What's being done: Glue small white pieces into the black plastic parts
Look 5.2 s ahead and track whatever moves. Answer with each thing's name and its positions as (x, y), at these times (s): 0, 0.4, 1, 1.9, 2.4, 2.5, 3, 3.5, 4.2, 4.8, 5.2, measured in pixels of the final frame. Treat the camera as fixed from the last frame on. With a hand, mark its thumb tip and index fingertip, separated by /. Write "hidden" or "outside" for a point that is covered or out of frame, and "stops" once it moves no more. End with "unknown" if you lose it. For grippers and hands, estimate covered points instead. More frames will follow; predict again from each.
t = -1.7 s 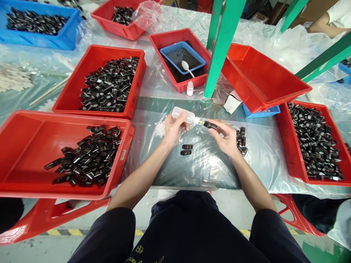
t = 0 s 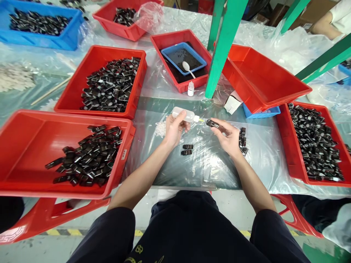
black plastic part: (212, 123) (194, 138) (190, 143) stops
black plastic part: hidden hidden hidden (211, 132) (213, 124) (213, 121) (210, 124) stops
left hand: (188, 108)/(189, 117) (175, 98)/(182, 113) (176, 99)/(182, 114) (176, 100)/(183, 114) (178, 99)/(184, 114) (179, 100)/(184, 114) (188, 104)/(187, 117) (192, 110)/(189, 117) (192, 112)/(189, 118) (193, 111)/(189, 120) (193, 112)/(188, 121)
right hand: (210, 127)/(208, 120) (193, 141)/(189, 136) (231, 129)/(226, 128) (205, 129)/(206, 132) unknown

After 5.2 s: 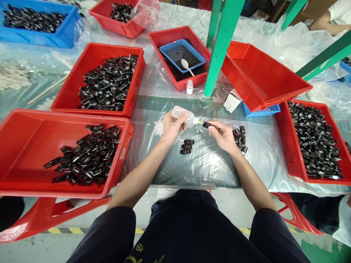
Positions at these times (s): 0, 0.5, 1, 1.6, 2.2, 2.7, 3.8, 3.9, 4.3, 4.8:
clear glue bottle with yellow nozzle: (185, 115) (184, 115) (183, 114) (184, 114) (183, 114) (184, 114) (178, 110) stops
black plastic part: (208, 125) (208, 125) (208, 123) (208, 123) (208, 123) (208, 123) (192, 138) stops
black plastic part: hidden hidden hidden hidden hidden hidden hidden hidden (237, 131) (227, 118)
left hand: (191, 110)/(187, 119) (190, 109)/(187, 115) (188, 108)/(186, 114) (188, 109)/(187, 117) (189, 110)/(187, 117) (189, 109)/(188, 117) (175, 98)/(180, 112) stops
right hand: (209, 127)/(203, 125) (212, 124)/(202, 123) (209, 125)/(204, 120) (209, 126)/(205, 121) (210, 126)/(205, 122) (208, 127)/(205, 121) (227, 127)/(227, 128) (234, 130)/(236, 130) (235, 133)/(235, 133) (221, 120)/(226, 122)

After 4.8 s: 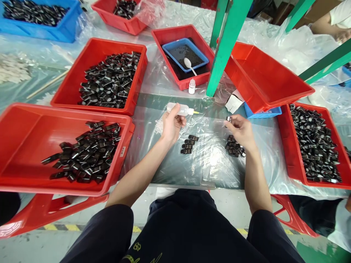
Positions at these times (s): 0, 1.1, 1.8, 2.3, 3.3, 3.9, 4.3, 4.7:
clear glue bottle with yellow nozzle: (180, 110) (181, 110) (185, 112) stops
black plastic part: (229, 119) (218, 125) (211, 122) stops
left hand: (180, 97)/(183, 110) (181, 98)/(184, 111) (189, 105)/(187, 116) (193, 108)/(189, 116) stops
right hand: (223, 121)/(227, 123) (210, 124)/(211, 122) (210, 125)/(207, 124) (209, 126)/(207, 125) (210, 127)/(205, 126) (210, 127)/(205, 125) (213, 124)/(203, 123) (210, 126)/(206, 119)

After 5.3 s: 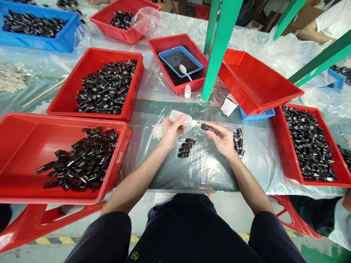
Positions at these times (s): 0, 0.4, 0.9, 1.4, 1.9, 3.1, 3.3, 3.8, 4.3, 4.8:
black plastic part: (206, 127) (206, 127) (204, 127) (195, 143) (197, 149) stops
black plastic part: hidden hidden hidden hidden hidden hidden (212, 132) (215, 127) (206, 127) (206, 129)
left hand: (188, 114)/(186, 121) (188, 114)/(185, 122) (180, 108)/(181, 118) (178, 105)/(180, 117) (178, 104)/(180, 117) (179, 106)/(181, 118) (180, 108)/(181, 119) (181, 107)/(182, 118) (183, 109)/(184, 120) (189, 113)/(186, 120)
right hand: (205, 131)/(201, 123) (204, 131)/(201, 124) (202, 130)/(201, 126) (190, 146)/(187, 142) (198, 151)/(198, 148) unknown

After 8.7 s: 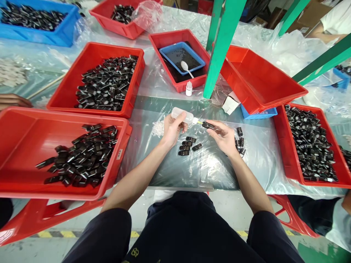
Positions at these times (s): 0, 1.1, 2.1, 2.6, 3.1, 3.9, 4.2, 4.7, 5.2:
black plastic part: (208, 125) (208, 125) (192, 159) stops
black plastic part: hidden hidden hidden (235, 117) (216, 126) (215, 122) (209, 126) stops
left hand: (189, 111)/(187, 117) (190, 111)/(187, 116) (178, 103)/(181, 114) (180, 104)/(182, 115) (181, 105)/(182, 115) (183, 106)/(184, 116) (184, 106)/(184, 116) (188, 109)/(186, 118) (189, 111)/(186, 118)
right hand: (205, 129)/(203, 122) (205, 129)/(203, 122) (213, 134)/(215, 133) (227, 121)/(236, 124) (212, 122)/(211, 123) (210, 125)/(210, 116) (205, 128)/(202, 132) (204, 130)/(204, 137) (207, 129)/(206, 135)

